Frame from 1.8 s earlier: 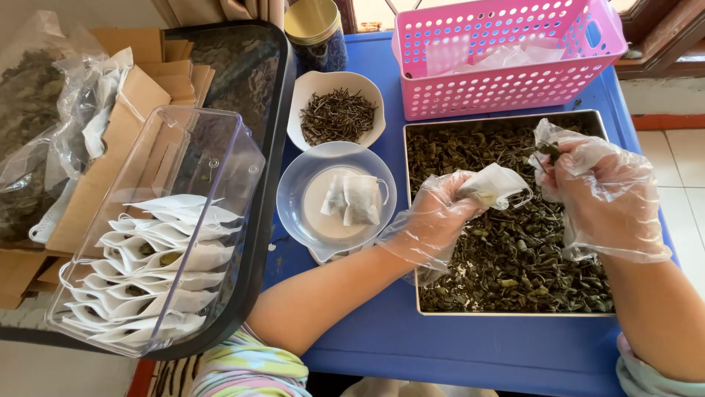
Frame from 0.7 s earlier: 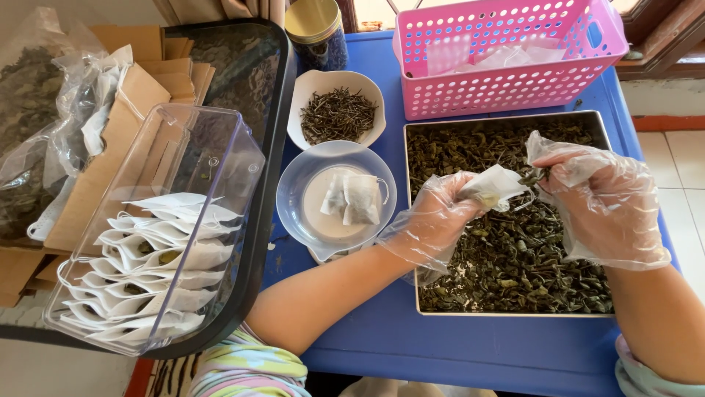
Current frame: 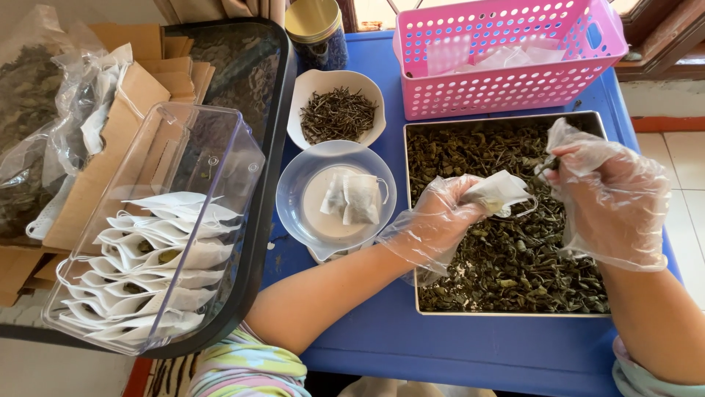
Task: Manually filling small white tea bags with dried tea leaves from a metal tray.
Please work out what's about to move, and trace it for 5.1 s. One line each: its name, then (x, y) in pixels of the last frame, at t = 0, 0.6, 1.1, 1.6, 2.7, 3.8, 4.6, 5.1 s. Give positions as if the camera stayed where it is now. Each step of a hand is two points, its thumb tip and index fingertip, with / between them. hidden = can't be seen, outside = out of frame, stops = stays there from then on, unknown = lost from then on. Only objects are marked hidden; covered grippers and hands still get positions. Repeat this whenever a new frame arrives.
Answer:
white tea bag: (496, 193) (496, 190) (495, 189) (498, 193) (498, 194) (478, 196) (464, 172) (465, 172)
pinch of dried tea leaves: (548, 167) (528, 177) (527, 172) (526, 178) hidden hidden hidden hidden
left hand: (498, 204)/(500, 193) (493, 203)/(500, 196) (495, 200)/(497, 199) (501, 207)/(502, 200) (503, 207)/(508, 181) (488, 199)/(496, 188) (465, 181)/(461, 161) (468, 180)/(462, 162)
right hand: (567, 157)/(565, 167) (535, 172)/(535, 174) (542, 182)/(541, 169) (538, 180)/(540, 180) (528, 189)/(522, 186) (493, 222)/(489, 219) (466, 258)/(464, 233) (468, 257)/(465, 256)

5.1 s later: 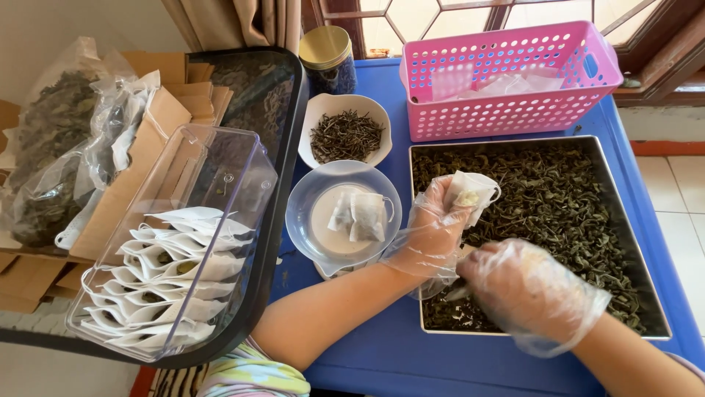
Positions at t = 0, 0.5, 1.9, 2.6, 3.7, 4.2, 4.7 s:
white tea bag: (469, 194) (475, 199) (489, 216) (491, 222) (485, 214) (489, 222) (492, 230)
pinch of dried tea leaves: hidden (534, 203) (528, 204) (519, 220) (513, 225) hidden hidden
left hand: (472, 201)/(466, 184) (477, 210)/(475, 206) (481, 222)/(502, 215) (478, 232)/(505, 230) (504, 229)/(498, 221) (506, 231)/(505, 219) (486, 234)/(495, 236)
right hand: (473, 277)/(470, 276) (524, 212)/(534, 211) (526, 218)/(535, 195) (526, 214)/(523, 209) (496, 237)/(498, 212) (511, 229)/(505, 219) (515, 236)/(504, 228)

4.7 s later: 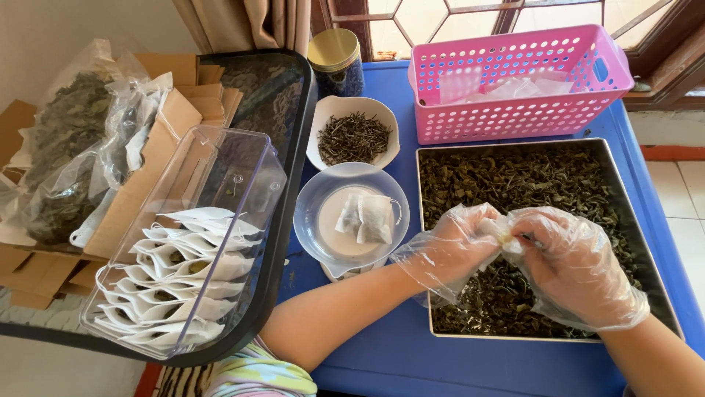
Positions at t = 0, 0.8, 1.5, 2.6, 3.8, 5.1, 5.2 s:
white tea bag: (499, 233) (359, 206) (325, 238) stops
white tea bag: (374, 219) (374, 219) (374, 219) (374, 219) (326, 195) hidden hidden
left hand: (494, 237)/(503, 239) (528, 314)/(510, 310) (511, 311)/(512, 314) (515, 316)/(528, 310) outside/(441, 385) (171, 358)/(22, 347) (176, 357)/(22, 345)
right hand: (523, 239)/(512, 231) (376, 190)/(368, 185) (419, 139)/(422, 144) (376, 174)/(380, 146) (323, 155)/(296, 172) (214, 199)/(198, 201) (222, 213)/(203, 205)

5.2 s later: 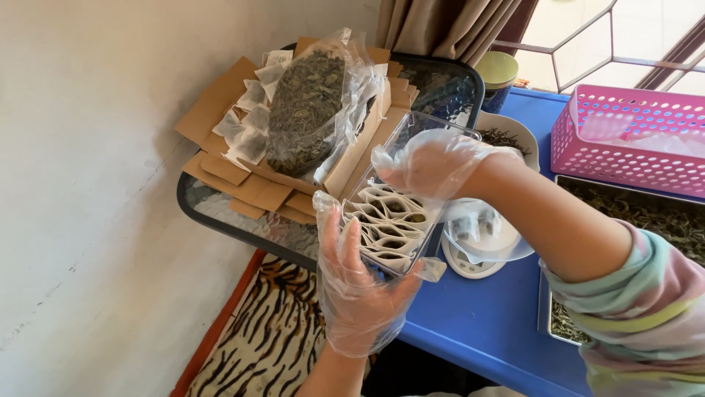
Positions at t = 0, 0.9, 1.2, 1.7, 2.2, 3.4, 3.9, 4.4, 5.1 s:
white tea bag: (463, 227) (463, 227) (463, 227) (463, 227) (463, 227) (550, 186) (523, 122) (426, 163) (390, 180)
white tea bag: (488, 222) (488, 222) (488, 222) (488, 222) (488, 222) (513, 211) (503, 212) hidden hidden
left hand: (421, 263)/(352, 221) (422, 260)/(365, 218) (424, 260)/(367, 221) stops
right hand: (412, 176)/(388, 167) (395, 195)/(345, 177) (366, 177)/(418, 179) (373, 162)/(433, 179) (501, 187)/(533, 203) (540, 183)/(556, 191) (562, 110)/(524, 107) (429, 159)/(447, 168) (377, 198)/(432, 195)

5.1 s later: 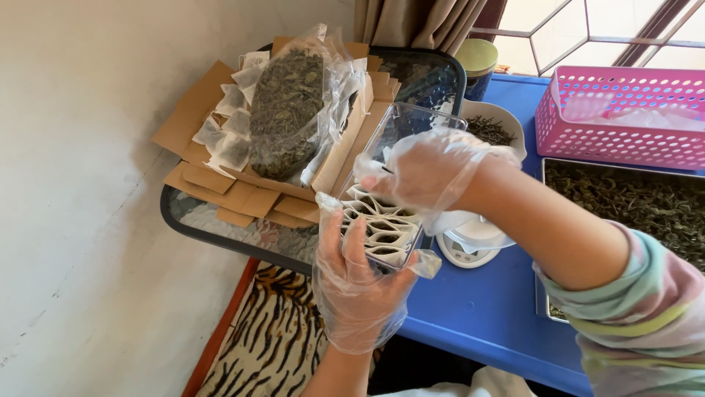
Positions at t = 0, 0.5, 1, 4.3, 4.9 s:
left hand: (416, 254)/(361, 221) (419, 258)/(357, 220) (416, 256)/(358, 224) (450, 173)/(428, 153) (370, 168)/(360, 153)
right hand: (365, 196)/(420, 188) (390, 214)/(367, 201) (391, 196)/(361, 179) (396, 157)/(402, 177) (425, 117)/(440, 104)

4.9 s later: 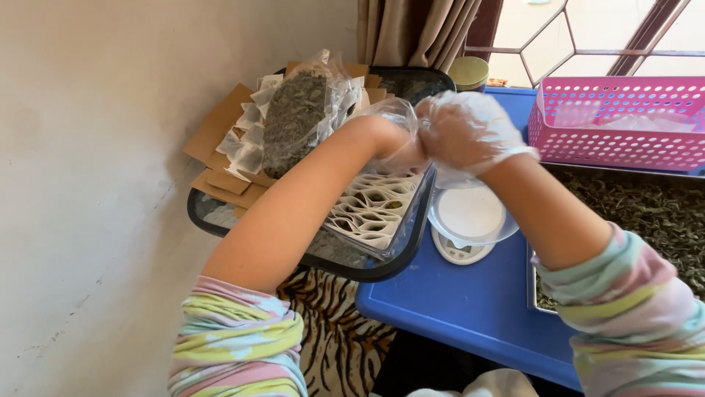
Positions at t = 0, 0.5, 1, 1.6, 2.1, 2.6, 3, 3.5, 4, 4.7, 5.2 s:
clear plastic box: (386, 183) (382, 181) (380, 182) (374, 186) (377, 185) (378, 190) (375, 201) (376, 200) (382, 199) stops
left hand: (363, 175)/(358, 163) (412, 204)/(384, 182) (441, 227)/(394, 200) (442, 230)/(391, 216) (440, 227)/(389, 224) (434, 231)/(392, 226) (444, 226)/(379, 239) (445, 185)/(398, 190) (433, 166)/(382, 179) (443, 167)/(388, 174) (458, 171)/(408, 170)
right hand: (407, 128)/(423, 117) (403, 129)/(413, 120) (381, 136)/(391, 130) (371, 144)/(376, 137) (367, 146)/(375, 137) (370, 147)/(375, 137) (539, 199)/(493, 170) (699, 359)/(685, 334) outside outside outside

